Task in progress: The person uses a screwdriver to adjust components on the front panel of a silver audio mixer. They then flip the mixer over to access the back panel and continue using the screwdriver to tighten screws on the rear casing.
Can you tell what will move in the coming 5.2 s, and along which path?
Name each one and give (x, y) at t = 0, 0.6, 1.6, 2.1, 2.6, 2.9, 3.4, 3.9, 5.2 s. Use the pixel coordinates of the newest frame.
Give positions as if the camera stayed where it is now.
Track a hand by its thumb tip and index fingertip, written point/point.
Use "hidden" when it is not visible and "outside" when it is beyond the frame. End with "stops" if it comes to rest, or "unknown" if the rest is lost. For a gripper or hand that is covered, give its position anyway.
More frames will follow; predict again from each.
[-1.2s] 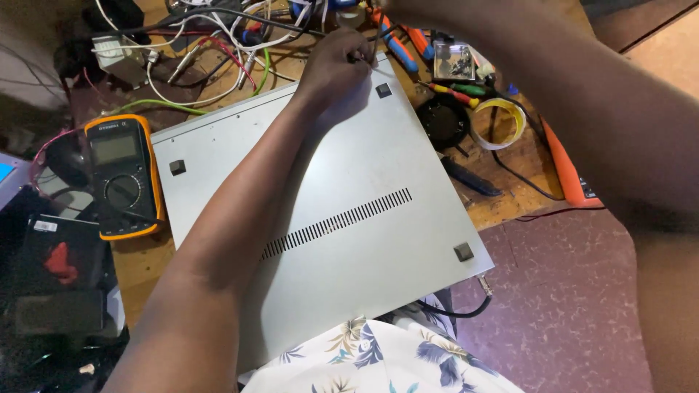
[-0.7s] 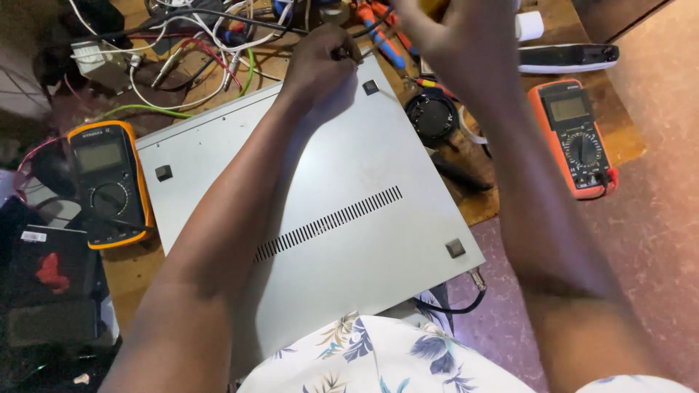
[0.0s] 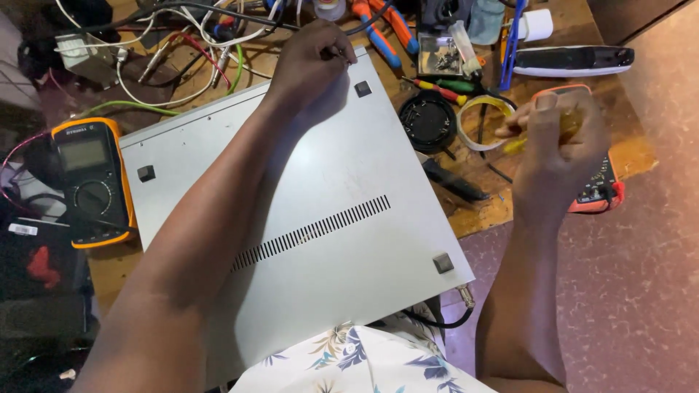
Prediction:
yellow-handled screwdriver: (537, 135) (505, 164) (504, 166) (503, 160) (378, 183) (361, 184) (337, 56) (315, 42) (221, 36)
small screw: hidden hidden hidden hidden (341, 172) (306, 174) (278, 132) (255, 96) (258, 98)
left hand: (339, 65)/(352, 61) (336, 63)/(350, 63) (277, 153)/(293, 148) (283, 180)/(303, 177) (335, 178)/(350, 187) (299, 178)/(307, 188) (269, 102)/(268, 104) (258, 103)/(248, 95) (255, 95)/(253, 91)
right hand: (538, 94)/(530, 119) (414, 122)/(418, 116) (417, 118)/(416, 107) (415, 126)/(418, 115) (356, 170)/(353, 164) (327, 180)/(317, 162) (319, 18)/outside (306, 24)/outside (214, 37)/(210, 31)

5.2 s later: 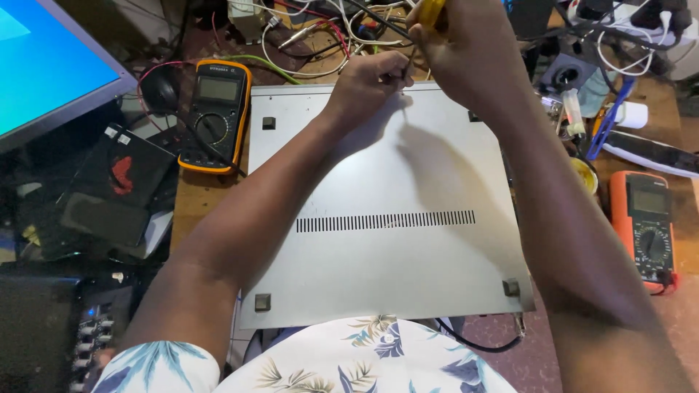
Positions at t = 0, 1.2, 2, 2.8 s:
left hand: (398, 87)/(404, 83) (406, 82)/(412, 83) (413, 79)/(426, 76) (415, 77)/(414, 86)
right hand: (416, 29)/(418, 24) (420, 32)/(423, 12) (425, 10)/(439, 5) (409, 16)/(444, 11)

